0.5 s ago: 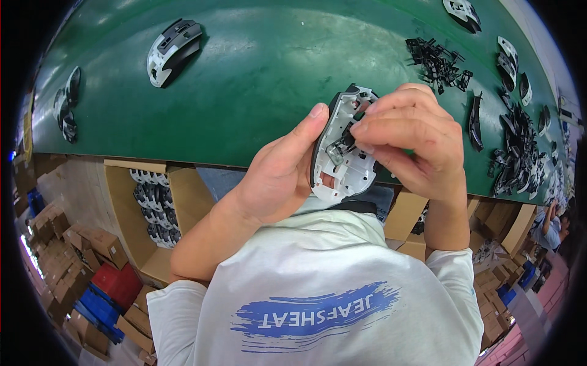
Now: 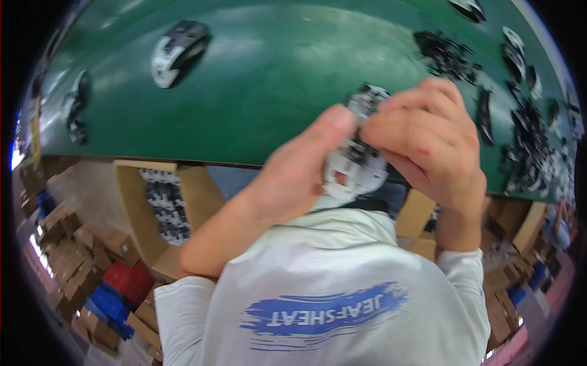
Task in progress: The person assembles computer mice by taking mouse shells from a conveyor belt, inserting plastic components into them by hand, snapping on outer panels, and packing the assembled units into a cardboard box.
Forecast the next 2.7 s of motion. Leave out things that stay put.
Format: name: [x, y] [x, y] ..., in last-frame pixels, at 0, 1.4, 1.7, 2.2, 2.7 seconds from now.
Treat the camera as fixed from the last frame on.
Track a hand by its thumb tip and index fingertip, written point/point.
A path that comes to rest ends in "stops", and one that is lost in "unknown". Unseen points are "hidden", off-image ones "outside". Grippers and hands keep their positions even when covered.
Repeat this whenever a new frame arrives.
white and black mouse shell: [358, 148] [352, 139] [347, 141] [341, 143] [341, 140]
small black plastic insert: [356, 146] [352, 134] [348, 136] [342, 140] [342, 139]
left hand: [344, 115]/[373, 111] [344, 142]/[347, 106] [339, 142]/[340, 112] [330, 154]/[327, 116] [327, 151]/[325, 117]
right hand: [380, 151]/[376, 136] [366, 139]/[367, 89] [361, 138]/[351, 95] [360, 154]/[347, 88] [349, 155]/[360, 77]

